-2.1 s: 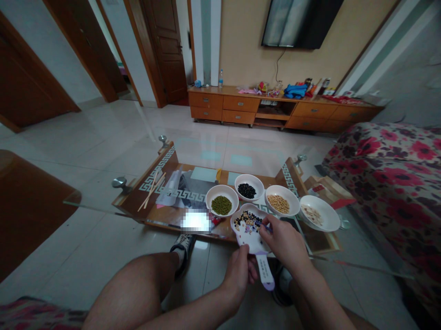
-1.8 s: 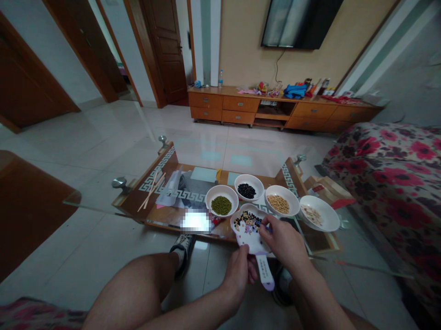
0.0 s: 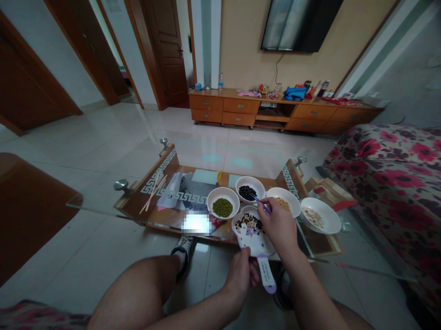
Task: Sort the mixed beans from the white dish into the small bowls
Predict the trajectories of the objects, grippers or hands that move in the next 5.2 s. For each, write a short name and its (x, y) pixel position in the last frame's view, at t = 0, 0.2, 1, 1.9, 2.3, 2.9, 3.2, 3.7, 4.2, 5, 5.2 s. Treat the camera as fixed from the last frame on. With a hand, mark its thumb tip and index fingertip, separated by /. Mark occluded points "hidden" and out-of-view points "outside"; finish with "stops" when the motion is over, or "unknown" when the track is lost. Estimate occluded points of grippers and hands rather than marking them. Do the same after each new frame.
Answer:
purple tweezers: (263, 204) (266, 213) (264, 224) (263, 223) (263, 223) (279, 218) (298, 212) (266, 222) stops
right hand: (260, 204)/(261, 204) (262, 211)/(263, 212) (264, 225)/(265, 225) (262, 223)/(263, 225) (262, 223)/(262, 224) (274, 216)/(275, 215) (296, 211)/(298, 211) (265, 221)/(265, 221) stops

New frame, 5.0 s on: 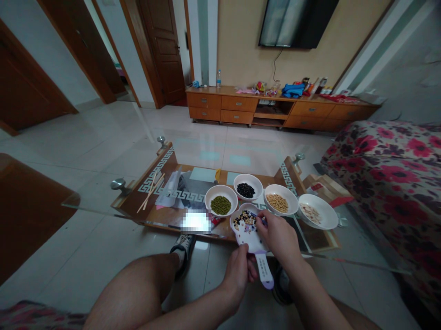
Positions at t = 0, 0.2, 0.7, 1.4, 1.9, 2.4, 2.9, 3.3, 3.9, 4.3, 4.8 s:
purple tweezers: (260, 219) (261, 218) (247, 213) (256, 219) (255, 218) (255, 218) (256, 218) (253, 214) (260, 219) (256, 220) (255, 220)
right hand: (259, 218)/(259, 220) (260, 218)/(259, 219) (244, 212)/(243, 209) (255, 219)/(255, 220) (254, 219)/(254, 220) (254, 218)/(254, 220) (255, 218)/(255, 220) (251, 213)/(249, 211) (258, 218)/(258, 218) (254, 220)/(254, 221) (254, 219)/(253, 221)

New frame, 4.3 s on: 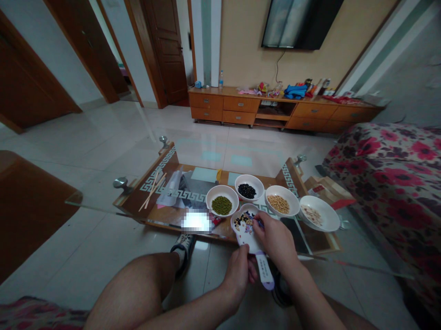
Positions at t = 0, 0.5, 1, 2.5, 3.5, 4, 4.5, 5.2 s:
purple tweezers: (257, 221) (257, 221) (256, 221) (260, 221) (257, 221) (259, 220) (253, 215) (271, 230)
right hand: (256, 221)/(255, 222) (255, 220)/(255, 221) (255, 220)/(255, 222) (258, 220)/(258, 221) (256, 220)/(256, 223) (255, 218)/(256, 216) (251, 214)/(249, 211) (269, 228)/(270, 230)

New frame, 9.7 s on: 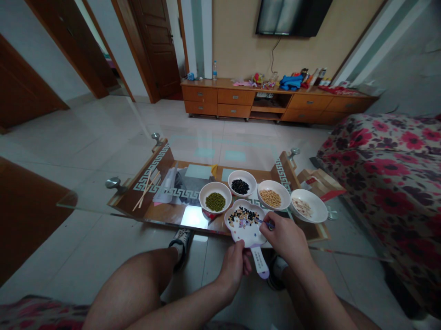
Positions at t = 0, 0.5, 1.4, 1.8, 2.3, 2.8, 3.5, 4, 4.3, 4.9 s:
purple tweezers: (266, 223) (265, 223) (258, 214) (240, 207) (256, 221) (255, 223) (256, 224) (256, 223) (263, 215) (287, 207)
right hand: (265, 223)/(266, 225) (263, 223)/(264, 225) (255, 214)/(255, 214) (237, 206)/(236, 206) (254, 220)/(254, 221) (253, 224)/(253, 224) (255, 224)/(254, 225) (254, 224)/(254, 225) (261, 215)/(260, 215) (283, 206)/(285, 204)

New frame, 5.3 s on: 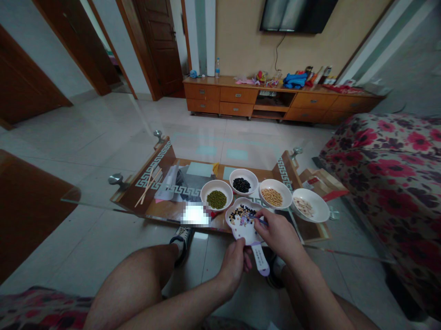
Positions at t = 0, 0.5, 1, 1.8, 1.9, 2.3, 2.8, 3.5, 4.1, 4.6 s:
purple tweezers: (259, 220) (257, 220) (257, 220) (290, 206) (288, 205) (266, 216) (265, 217) (265, 218) (265, 217) (263, 199)
right hand: (256, 220)/(256, 219) (256, 220)/(255, 221) (255, 220)/(254, 221) (287, 205)/(290, 204) (284, 205)/(286, 204) (265, 216)/(266, 217) (263, 216)/(264, 218) (263, 217)/(264, 219) (263, 216)/(264, 217) (260, 197)/(260, 198)

